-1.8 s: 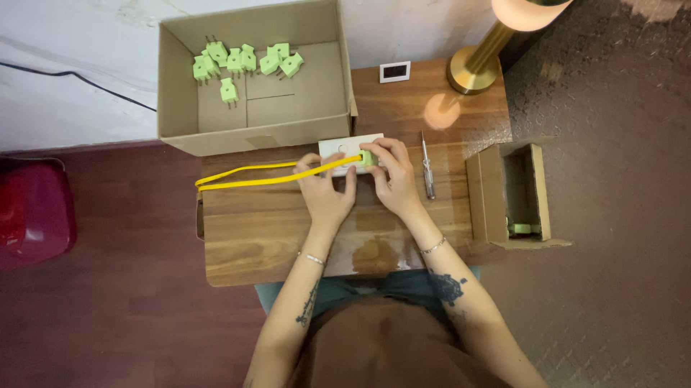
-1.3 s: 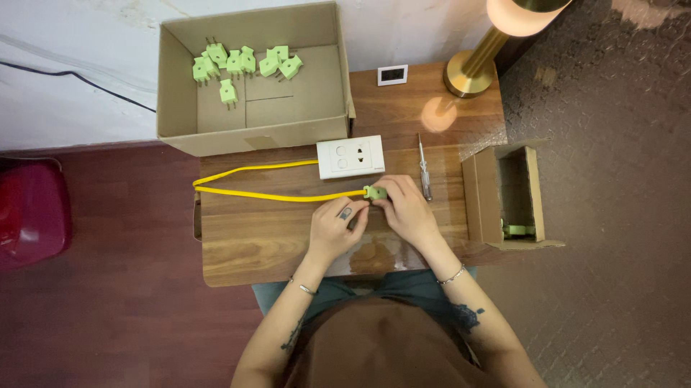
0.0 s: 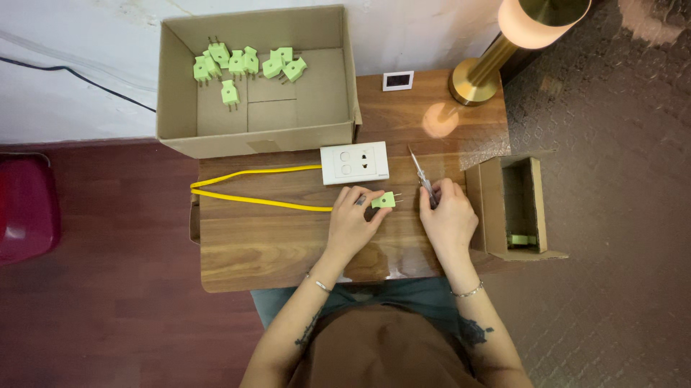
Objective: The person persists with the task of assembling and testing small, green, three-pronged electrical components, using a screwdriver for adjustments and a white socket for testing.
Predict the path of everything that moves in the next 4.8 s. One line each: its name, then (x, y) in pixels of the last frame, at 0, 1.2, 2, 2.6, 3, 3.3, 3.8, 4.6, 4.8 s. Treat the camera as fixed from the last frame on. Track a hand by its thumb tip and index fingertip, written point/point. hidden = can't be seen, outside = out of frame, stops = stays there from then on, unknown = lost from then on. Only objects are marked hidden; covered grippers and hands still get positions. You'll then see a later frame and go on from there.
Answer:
clear-handled tester screwdriver: (422, 177) (405, 189) (393, 188) (396, 193) (397, 189) (394, 187) stops
right hand: (423, 193)/(435, 193) (393, 188)/(405, 184) (380, 188)/(389, 182) (396, 197)/(381, 185) (384, 194)/(392, 186) (396, 188)/(383, 181) (384, 199)/(386, 189) (389, 195)/(378, 180) (384, 201)/(382, 172)

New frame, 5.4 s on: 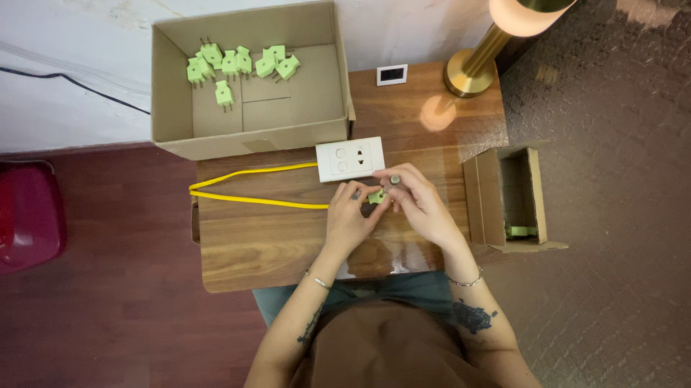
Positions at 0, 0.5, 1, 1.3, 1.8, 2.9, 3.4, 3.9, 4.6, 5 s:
right hand: (393, 187)/(378, 175) (377, 196)/(385, 185) (378, 199)/(381, 174) (375, 200)/(377, 189) (378, 199)/(377, 168) (373, 201)/(381, 187) (383, 196)/(378, 172) (388, 190)/(377, 182) (378, 199)/(380, 189) (388, 194)/(381, 170)

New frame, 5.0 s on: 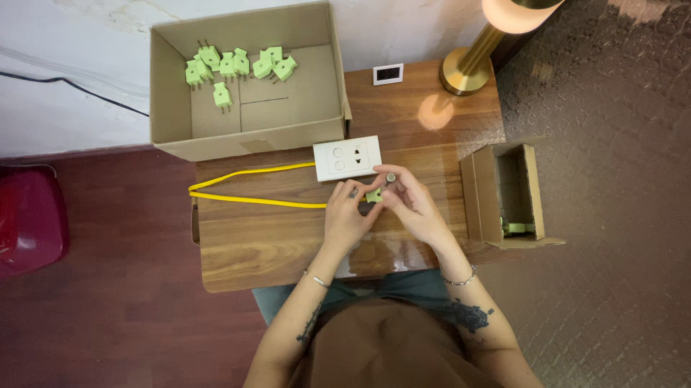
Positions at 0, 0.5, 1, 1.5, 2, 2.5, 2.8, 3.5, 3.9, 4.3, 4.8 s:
clear-handled tester screwdriver: (388, 181) (389, 186) (391, 195) (385, 186) (389, 187) (397, 183) (424, 167) (416, 156) stops
left hand: (382, 202)/(373, 190) (382, 204)/(375, 190) (380, 205)/(376, 190) (382, 206)/(375, 189) (383, 204)/(377, 189) (384, 203)/(377, 188) (384, 203)/(376, 188) (382, 202)/(377, 187) (378, 206)/(376, 188) (377, 209)/(377, 193) (376, 217)/(375, 199)
right hand: (385, 192)/(377, 168) (383, 191)/(379, 183) (374, 201)/(383, 186) (386, 189)/(375, 179) (383, 191)/(380, 184) (392, 184)/(393, 174) (420, 170)/(427, 166) (417, 177)/(418, 174) (399, 188)/(396, 182) (402, 187)/(396, 183) (381, 210)/(383, 198)

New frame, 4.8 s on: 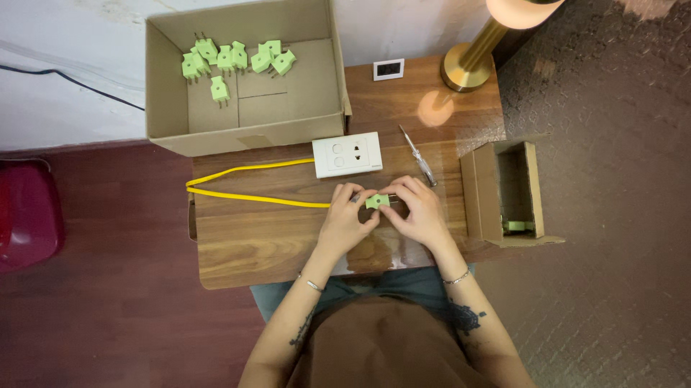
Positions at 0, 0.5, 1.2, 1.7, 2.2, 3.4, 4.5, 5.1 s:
green plug cover: (378, 200) (378, 201) (379, 199) (391, 178) (388, 182) (386, 181) (393, 175) (393, 175)
left hand: (375, 214)/(374, 195) (360, 206)/(362, 202) stops
right hand: (380, 207)/(383, 195) (379, 209)/(381, 195) (378, 209)/(380, 191) (396, 185)/(392, 171) (395, 187)/(387, 176) (394, 186)/(389, 181) (397, 197)/(394, 196) (396, 199)/(395, 198)

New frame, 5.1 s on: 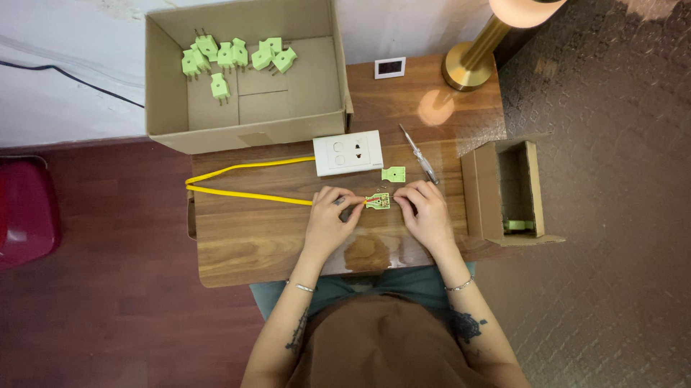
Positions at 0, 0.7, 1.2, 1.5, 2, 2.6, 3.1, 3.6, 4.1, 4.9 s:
left hand: (361, 207)/(363, 203) (361, 207)/(363, 203) (361, 206)/(363, 203) (361, 207)/(363, 204) (360, 207)/(364, 203) (361, 206)/(363, 203) (360, 206)/(363, 203) (358, 213)/(357, 208) (353, 189)/(358, 188) (344, 187)/(347, 184)
right hand: (396, 197)/(396, 197) (406, 190)/(405, 190) (395, 200)/(394, 196) (393, 209)/(392, 204) (393, 208)/(393, 205) (401, 198)/(401, 197) (390, 205)/(391, 193) stops

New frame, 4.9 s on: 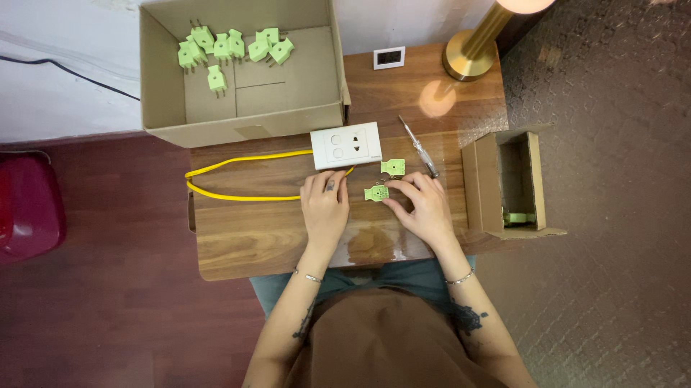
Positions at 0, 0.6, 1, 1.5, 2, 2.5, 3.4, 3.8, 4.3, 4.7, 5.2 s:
metal plug prong: hidden hidden (396, 183) (395, 184) (388, 196) stops
left hand: (342, 179)/(345, 176) (375, 203)/(373, 188) stops
right hand: (387, 201)/(387, 186) (387, 201)/(387, 186) (403, 189)/(400, 184) (403, 188)/(402, 186) (393, 197)/(393, 195) (392, 198)/(393, 196) (401, 187)/(398, 183) (406, 184)/(406, 183) (396, 188)/(396, 189) (394, 190)/(395, 189) (403, 184)/(400, 174)

